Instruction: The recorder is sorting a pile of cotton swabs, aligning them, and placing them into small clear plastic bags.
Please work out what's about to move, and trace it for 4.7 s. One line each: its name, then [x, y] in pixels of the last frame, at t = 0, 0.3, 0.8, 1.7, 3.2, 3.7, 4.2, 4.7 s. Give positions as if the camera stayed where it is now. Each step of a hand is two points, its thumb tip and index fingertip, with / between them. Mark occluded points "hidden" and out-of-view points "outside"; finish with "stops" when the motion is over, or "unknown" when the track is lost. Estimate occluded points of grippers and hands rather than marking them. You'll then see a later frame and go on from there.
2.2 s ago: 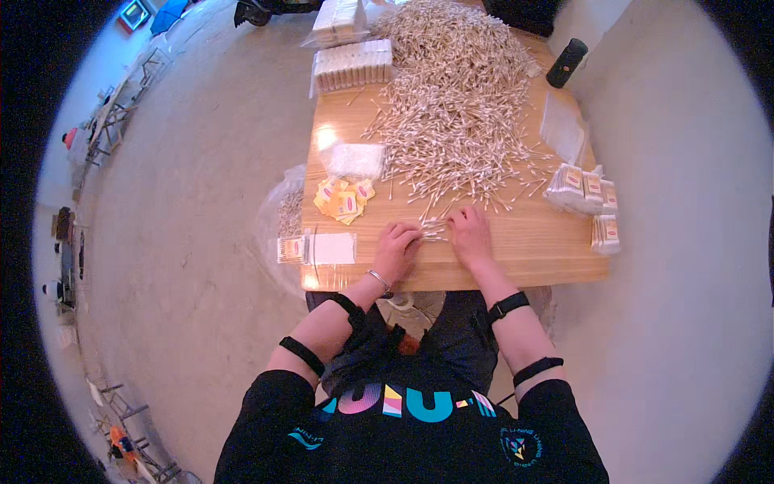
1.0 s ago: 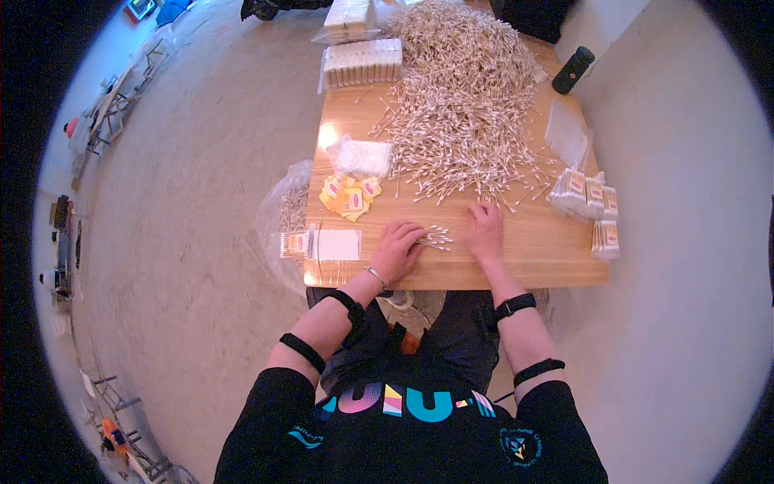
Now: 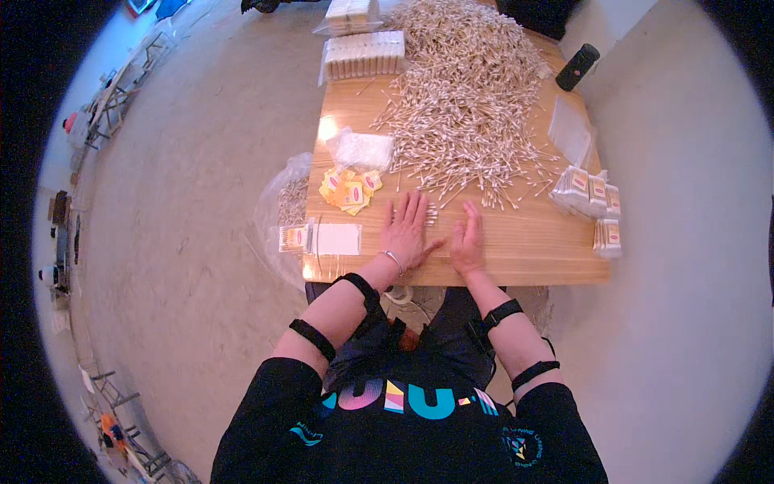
small bunch of cotton swabs: [421, 214] [418, 229] [404, 233] [431, 227] [418, 234] [414, 234] [407, 240] [409, 232]
left hand: [443, 241]/[422, 197] [444, 261]/[422, 216] [394, 230]/[384, 208] [430, 242]/[423, 210] [390, 218]/[390, 203] [390, 218]/[392, 203] [391, 219]/[394, 205] [412, 248]/[404, 219]
right hand: [458, 224]/[465, 204] [455, 225]/[462, 204] [406, 262]/[412, 224] [446, 231]/[449, 208] [442, 224]/[440, 207] [431, 226]/[438, 203] [406, 262]/[416, 223] [412, 257]/[418, 221]

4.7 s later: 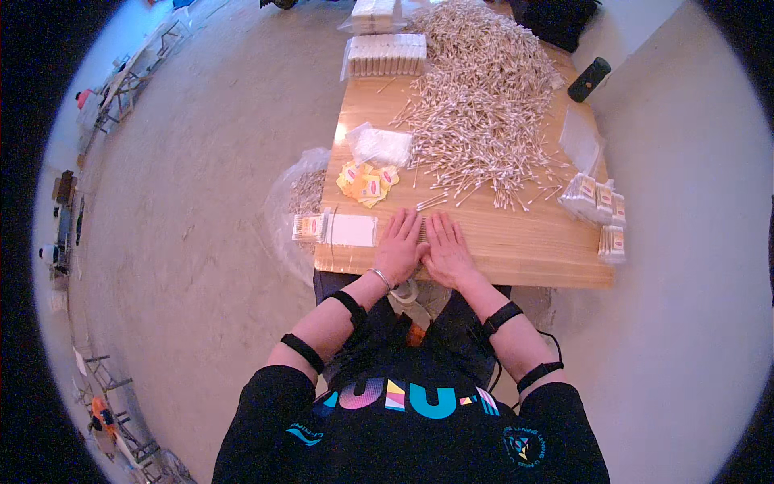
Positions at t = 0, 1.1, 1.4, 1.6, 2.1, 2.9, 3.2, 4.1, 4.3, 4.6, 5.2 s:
left hand: [425, 244]/[418, 215] [429, 247]/[424, 215] [406, 216]/[403, 201] [401, 212]/[404, 199] [420, 234]/[412, 207] [429, 253]/[420, 220] [418, 234]/[408, 209] [401, 215]/[405, 201] stops
right hand: [424, 254]/[432, 218] [442, 220]/[437, 203] [450, 222]/[454, 203] [438, 221]/[443, 201] [445, 236]/[448, 212] [444, 228]/[436, 214] [450, 223]/[451, 207] [427, 236]/[436, 210] [441, 223]/[450, 203] [422, 227]/[435, 202] [407, 255]/[425, 219]

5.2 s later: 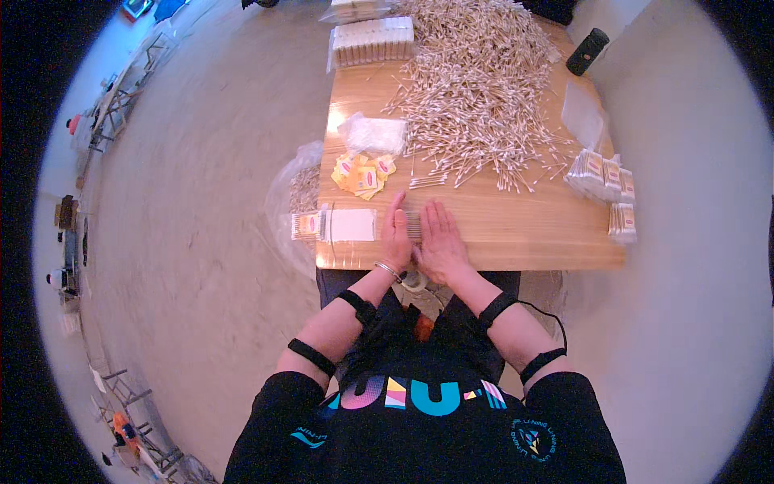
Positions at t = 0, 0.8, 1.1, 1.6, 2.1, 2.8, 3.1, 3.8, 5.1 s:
small bunch of cotton swabs: [415, 225] [408, 217] [407, 216] [406, 215] [408, 216] [408, 217] [408, 217] [408, 216] [373, 224]
left hand: [401, 208]/[402, 193] [401, 236]/[396, 214] [414, 260]/[407, 229] [419, 260]/[409, 226] [418, 253]/[408, 222] [420, 244]/[407, 215] [419, 246]/[408, 216] [412, 236]/[404, 208] [359, 209]/[364, 196]

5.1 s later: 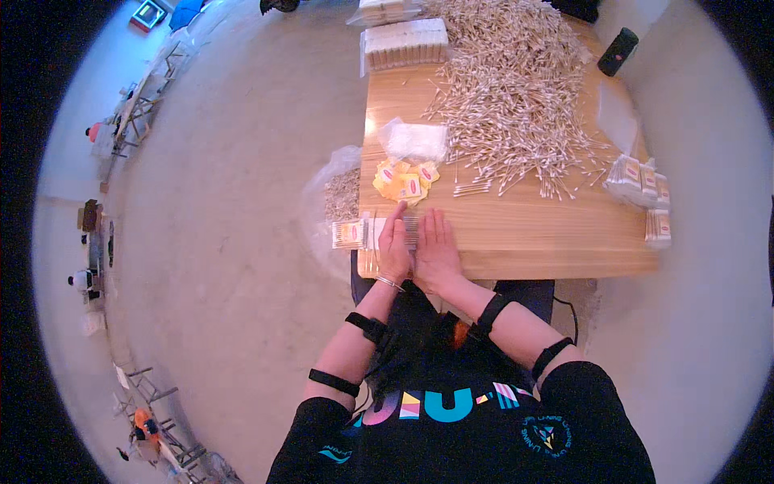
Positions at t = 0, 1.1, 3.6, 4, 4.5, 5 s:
small bunch of cotton swabs: [412, 232] [379, 232] [348, 233] stops
left hand: [399, 218]/[403, 204] [340, 224]/[329, 209] [363, 229]/[367, 230] [355, 224]/[359, 224] [362, 226]/[362, 224] [364, 233]/[367, 232]
right hand: [411, 251]/[424, 217] [376, 254]/[398, 215] [356, 227]/[356, 209] [353, 229]/[352, 211] stops

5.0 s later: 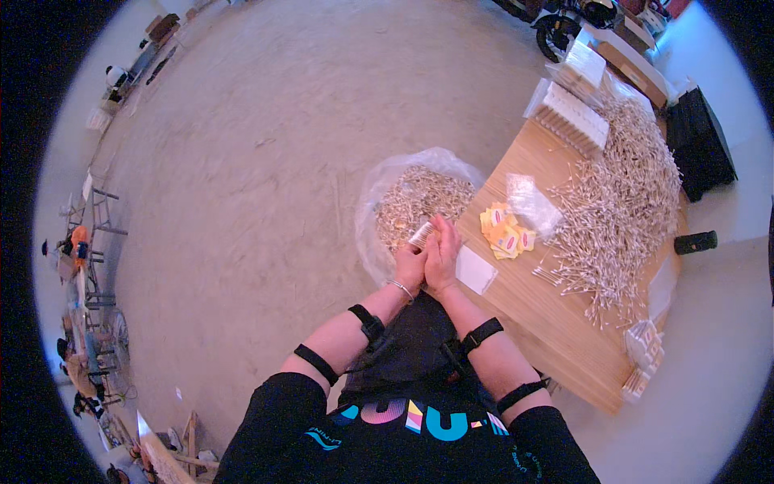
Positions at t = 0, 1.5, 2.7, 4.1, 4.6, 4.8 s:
small bunch of cotton swabs: [421, 234] hidden hidden [496, 312] [500, 315] [504, 312]
small clear plastic bag with yellow label: [420, 234] [427, 228] [493, 296] [498, 316] [500, 315] [504, 312]
left hand: [433, 242]/[433, 242] [434, 225]/[427, 238] [500, 303]/[502, 299] [499, 332]/[502, 324] [502, 335]/[506, 326] [506, 332]/[509, 322]
right hand: [430, 236]/[438, 217] [426, 237]/[444, 220] [501, 281]/[507, 279] [516, 325]/[525, 322] [515, 321]/[518, 314] [522, 315]/[524, 312]

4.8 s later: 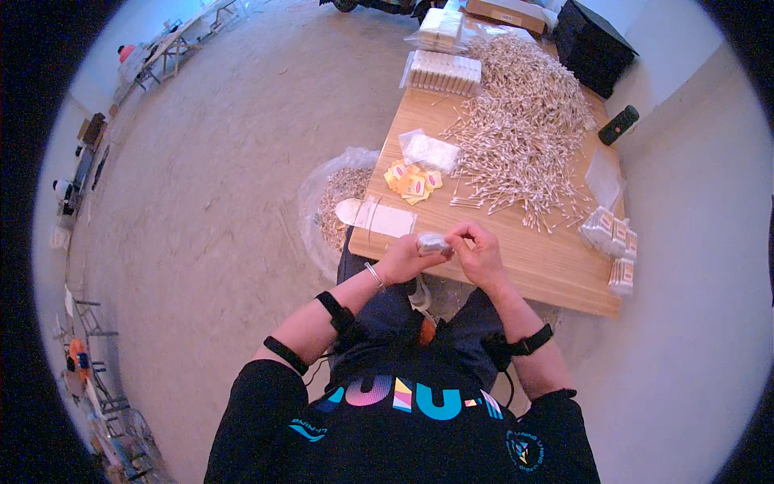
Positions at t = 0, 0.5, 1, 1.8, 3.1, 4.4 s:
left hand: [443, 262]/[445, 254] [441, 246]/[442, 237] [438, 242]/[435, 244] [435, 251]/[435, 239] [433, 243]/[435, 238] [430, 249]/[439, 244]

